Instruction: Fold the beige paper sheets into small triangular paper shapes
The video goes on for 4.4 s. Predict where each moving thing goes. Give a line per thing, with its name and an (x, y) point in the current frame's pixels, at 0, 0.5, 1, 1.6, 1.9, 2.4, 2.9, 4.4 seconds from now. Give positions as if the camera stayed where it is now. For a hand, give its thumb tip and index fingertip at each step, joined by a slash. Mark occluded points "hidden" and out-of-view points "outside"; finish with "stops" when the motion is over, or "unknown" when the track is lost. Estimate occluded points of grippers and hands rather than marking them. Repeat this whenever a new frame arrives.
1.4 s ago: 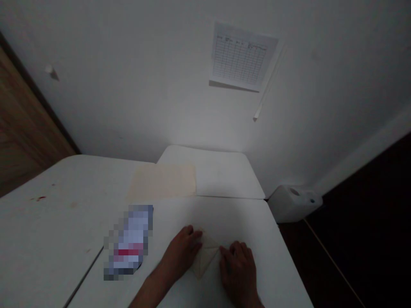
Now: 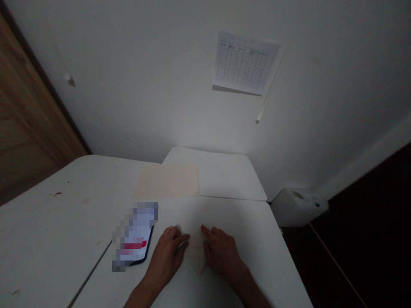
folded beige paper: (198, 251) (199, 252) (201, 253) (201, 249) (201, 248) (199, 249) (198, 249) (201, 241)
left hand: (187, 241)/(192, 237) (185, 257)/(200, 248) (187, 258)/(202, 248) (182, 253)/(189, 248) (180, 252)/(187, 248) (180, 252)/(187, 247) (180, 251)/(186, 246) (187, 235)/(192, 234)
right hand: (208, 243)/(202, 227) (208, 243)/(203, 230) (212, 255)/(204, 249) (225, 256)/(216, 247) (224, 254)/(218, 249) (211, 241)/(204, 237) (205, 239)/(202, 225) (214, 234)/(214, 239)

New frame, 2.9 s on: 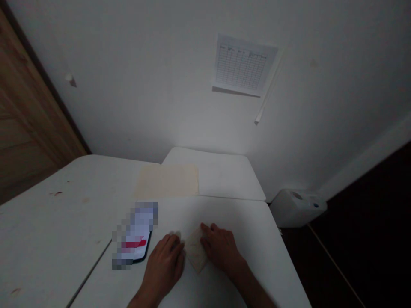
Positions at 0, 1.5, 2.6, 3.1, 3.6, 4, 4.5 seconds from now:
folded beige paper: (197, 249) (200, 240) (203, 241) (199, 238) stops
left hand: (180, 251)/(185, 246) (186, 234)/(192, 234) (195, 245)/(207, 232) (187, 241)/(192, 234) (188, 234)/(191, 234) (186, 233)/(191, 224) (186, 233)/(188, 235)
right hand: (204, 239)/(201, 225) (213, 234)/(213, 238) (211, 242)/(205, 241) (210, 237)/(206, 238) (212, 233)/(210, 226) (212, 235)/(211, 221) (214, 237)/(213, 234)

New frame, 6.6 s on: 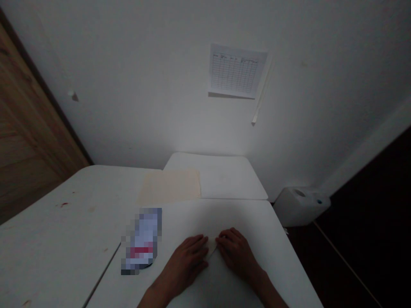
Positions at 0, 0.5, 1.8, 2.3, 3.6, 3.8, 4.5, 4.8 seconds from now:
left hand: (205, 263)/(212, 254) (205, 263)/(212, 254) (204, 259)/(210, 256) (204, 259)/(211, 254) (200, 253)/(207, 252) (199, 253)/(206, 254) (195, 258)/(206, 247) (192, 257)/(199, 244)
right hand: (221, 244)/(216, 244) (219, 242)/(215, 241) (221, 251)/(212, 241) (228, 248)/(222, 239) (209, 253)/(206, 241) (209, 258)/(204, 239) (205, 260)/(204, 240) (206, 263)/(205, 241)

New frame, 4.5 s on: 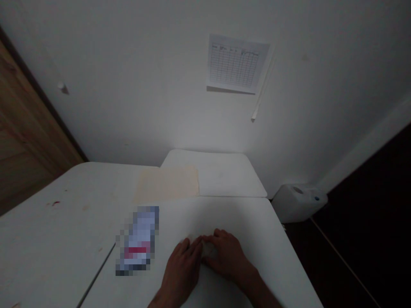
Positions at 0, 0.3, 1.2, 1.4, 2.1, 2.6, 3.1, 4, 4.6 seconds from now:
left hand: (193, 257)/(204, 245) (190, 256)/(197, 243) (179, 269)/(202, 254) (180, 270)/(202, 254) (179, 264)/(200, 247) (187, 264)/(204, 247) (199, 255)/(203, 248) (197, 252)/(204, 243) (195, 247)/(195, 233)
right hand: (203, 259)/(202, 239) (204, 262)/(203, 240) (204, 260)/(204, 239) (203, 261)/(204, 239) (205, 262)/(204, 239) (211, 256)/(209, 239) (223, 243)/(220, 237) (208, 248)/(207, 235) (213, 242)/(211, 236)

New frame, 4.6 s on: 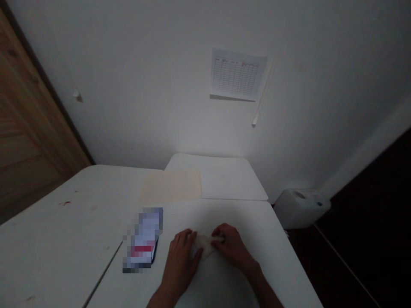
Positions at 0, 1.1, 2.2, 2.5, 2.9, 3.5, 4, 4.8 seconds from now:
folded beige paper: (205, 245) (202, 223) (209, 229) (209, 232) (208, 235) (207, 235) (207, 234) (210, 241)
left hand: (198, 248)/(198, 234) (203, 223)/(200, 216) (205, 230)/(205, 218) (207, 232)/(207, 217) (202, 233)/(207, 222) (199, 232)/(204, 228) (197, 235)/(205, 229) (194, 249)/(211, 244)
right hand: (216, 243)/(213, 237) (209, 230)/(208, 231) (213, 232)/(210, 225) (214, 230)/(211, 225) (215, 231)/(211, 225) (216, 231)/(214, 230) (218, 234)/(214, 232) (220, 243)/(209, 242)

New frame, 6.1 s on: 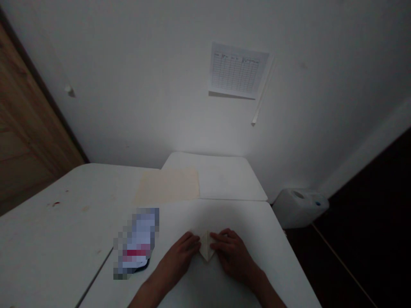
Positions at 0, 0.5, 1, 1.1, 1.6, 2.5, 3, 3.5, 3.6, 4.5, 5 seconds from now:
left hand: (190, 250)/(203, 247) (188, 257)/(202, 250) (203, 254)/(206, 258) (205, 255)/(208, 258) (205, 257)/(209, 258) (205, 256)/(208, 259) (203, 252)/(205, 260) (202, 255)/(210, 254) (201, 255)/(211, 247) (200, 247)/(209, 246) (202, 263)/(213, 262)
right hand: (220, 252)/(209, 249) (214, 252)/(209, 253) (213, 252)/(210, 250) (212, 252)/(210, 250) (217, 241)/(212, 240) (226, 256)/(218, 247) (214, 239)/(212, 238) (213, 239)/(206, 233) stops

